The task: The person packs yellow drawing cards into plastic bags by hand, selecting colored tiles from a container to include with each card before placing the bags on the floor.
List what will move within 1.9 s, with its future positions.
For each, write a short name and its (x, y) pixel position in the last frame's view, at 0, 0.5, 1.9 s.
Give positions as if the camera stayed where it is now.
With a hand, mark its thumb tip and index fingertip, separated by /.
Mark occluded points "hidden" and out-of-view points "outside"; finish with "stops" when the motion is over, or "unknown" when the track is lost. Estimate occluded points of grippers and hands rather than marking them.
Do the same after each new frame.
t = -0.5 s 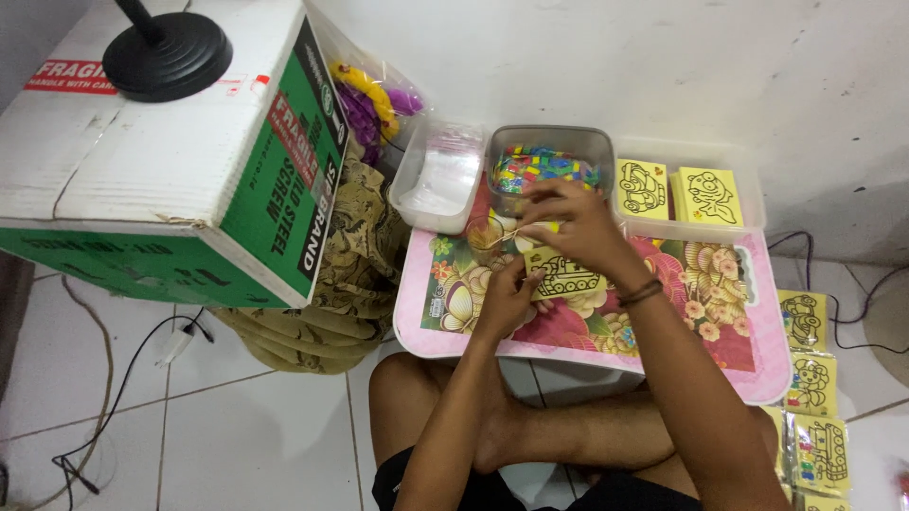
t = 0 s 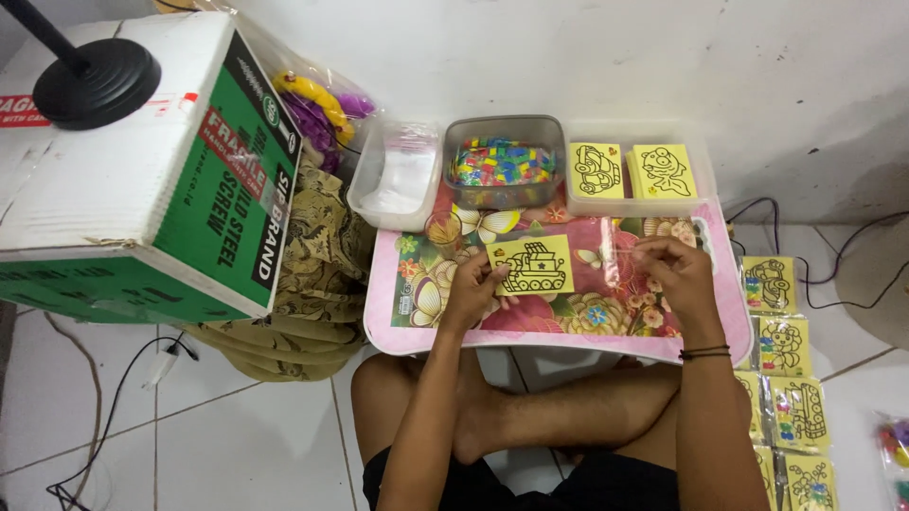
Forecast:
small clear plastic bag: (622, 255) (598, 255) (583, 265)
thin wooden stick: (625, 250) (608, 260) hidden
right hand: (632, 258)/(635, 252) (623, 262)/(625, 254) (554, 281)/(556, 270)

